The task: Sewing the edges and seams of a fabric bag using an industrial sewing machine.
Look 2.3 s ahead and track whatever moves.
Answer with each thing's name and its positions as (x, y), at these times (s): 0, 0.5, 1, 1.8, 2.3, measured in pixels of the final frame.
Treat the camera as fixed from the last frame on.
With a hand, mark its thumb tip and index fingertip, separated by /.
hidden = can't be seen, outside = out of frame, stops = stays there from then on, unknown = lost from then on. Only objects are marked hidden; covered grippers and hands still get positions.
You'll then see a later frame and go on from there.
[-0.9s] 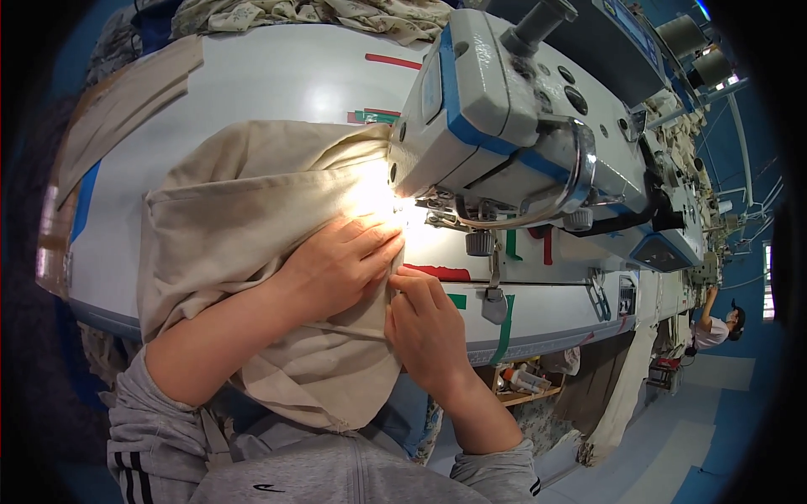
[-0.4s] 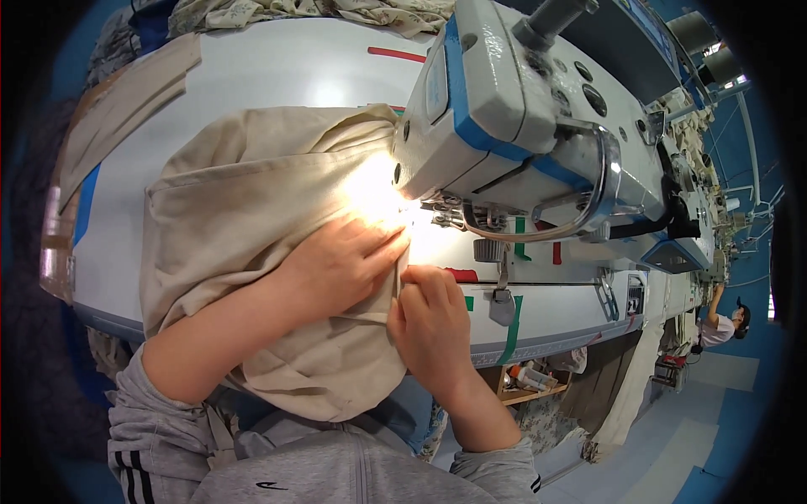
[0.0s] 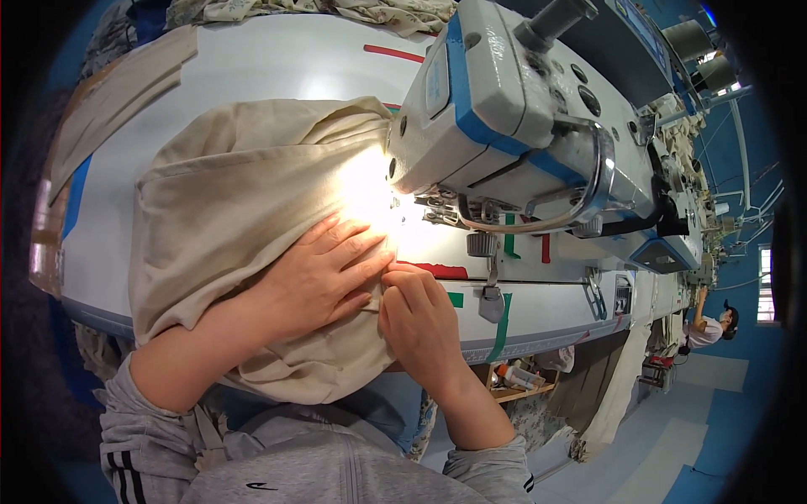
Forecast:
beige fabric bag: (262, 222) (267, 202) (269, 181) (270, 200) (269, 193)
left hand: (363, 298)/(389, 252) (369, 269)/(391, 230) (360, 250)/(387, 227) (358, 280)/(385, 255) (356, 281)/(391, 259)
right hand: (382, 308)/(386, 295) (393, 280)/(395, 278) (368, 323)/(384, 309) (392, 280)/(406, 285) (386, 305)/(392, 290)

